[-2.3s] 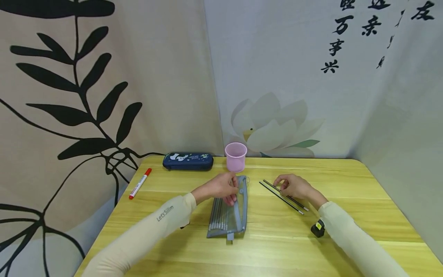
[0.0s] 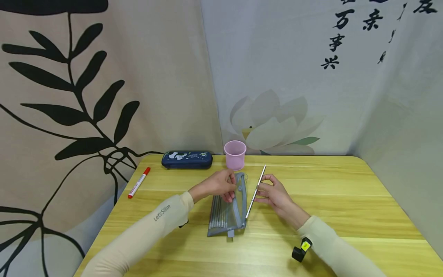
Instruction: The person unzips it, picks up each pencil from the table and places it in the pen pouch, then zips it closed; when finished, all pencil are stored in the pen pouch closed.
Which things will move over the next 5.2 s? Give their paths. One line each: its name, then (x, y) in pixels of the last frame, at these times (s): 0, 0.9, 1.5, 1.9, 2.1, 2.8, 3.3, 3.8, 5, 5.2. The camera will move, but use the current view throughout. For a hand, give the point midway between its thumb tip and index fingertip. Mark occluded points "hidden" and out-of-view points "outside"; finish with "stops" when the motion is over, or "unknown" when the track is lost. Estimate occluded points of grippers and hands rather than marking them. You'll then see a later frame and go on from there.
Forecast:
dark striped pencil: (255, 192) (239, 198) hidden hidden hidden hidden hidden hidden hidden hidden
dark striped pencil: (281, 196) (281, 196) (281, 196) (281, 196) (281, 196) (281, 196) (281, 196) (282, 195) (255, 188) (253, 191)
right hand: (255, 184) (236, 194) (254, 181) (267, 183) (271, 186) (271, 192) (271, 191) (272, 193) (253, 186) (249, 190)

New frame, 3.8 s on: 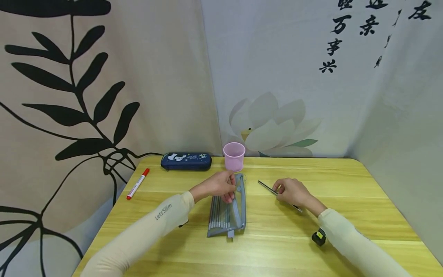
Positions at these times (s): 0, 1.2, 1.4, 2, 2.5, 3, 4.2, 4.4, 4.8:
dark striped pencil: (280, 196) (254, 189) (252, 192) (244, 196) (242, 198) (239, 200) hidden hidden hidden
left hand: (231, 187) (232, 187) (232, 187) (233, 187) (233, 187) (234, 188) (236, 189) (236, 189) (239, 192)
right hand: (271, 195) (252, 187) (248, 191) (241, 198) (238, 200) (236, 199) (253, 188) (252, 184) (247, 178)

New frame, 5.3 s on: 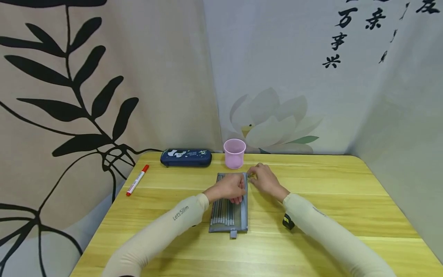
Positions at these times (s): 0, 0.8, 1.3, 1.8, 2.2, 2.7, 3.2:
gray mesh pen pouch: (230, 203) (230, 204) (230, 204) (230, 206) (237, 209) (250, 204) (238, 187)
left hand: (241, 190) (239, 191) (238, 183) (239, 173) (237, 173) (232, 169) (211, 161)
right hand: (245, 177) (243, 175) (243, 175) (244, 175) (246, 175) (246, 173) (262, 177)

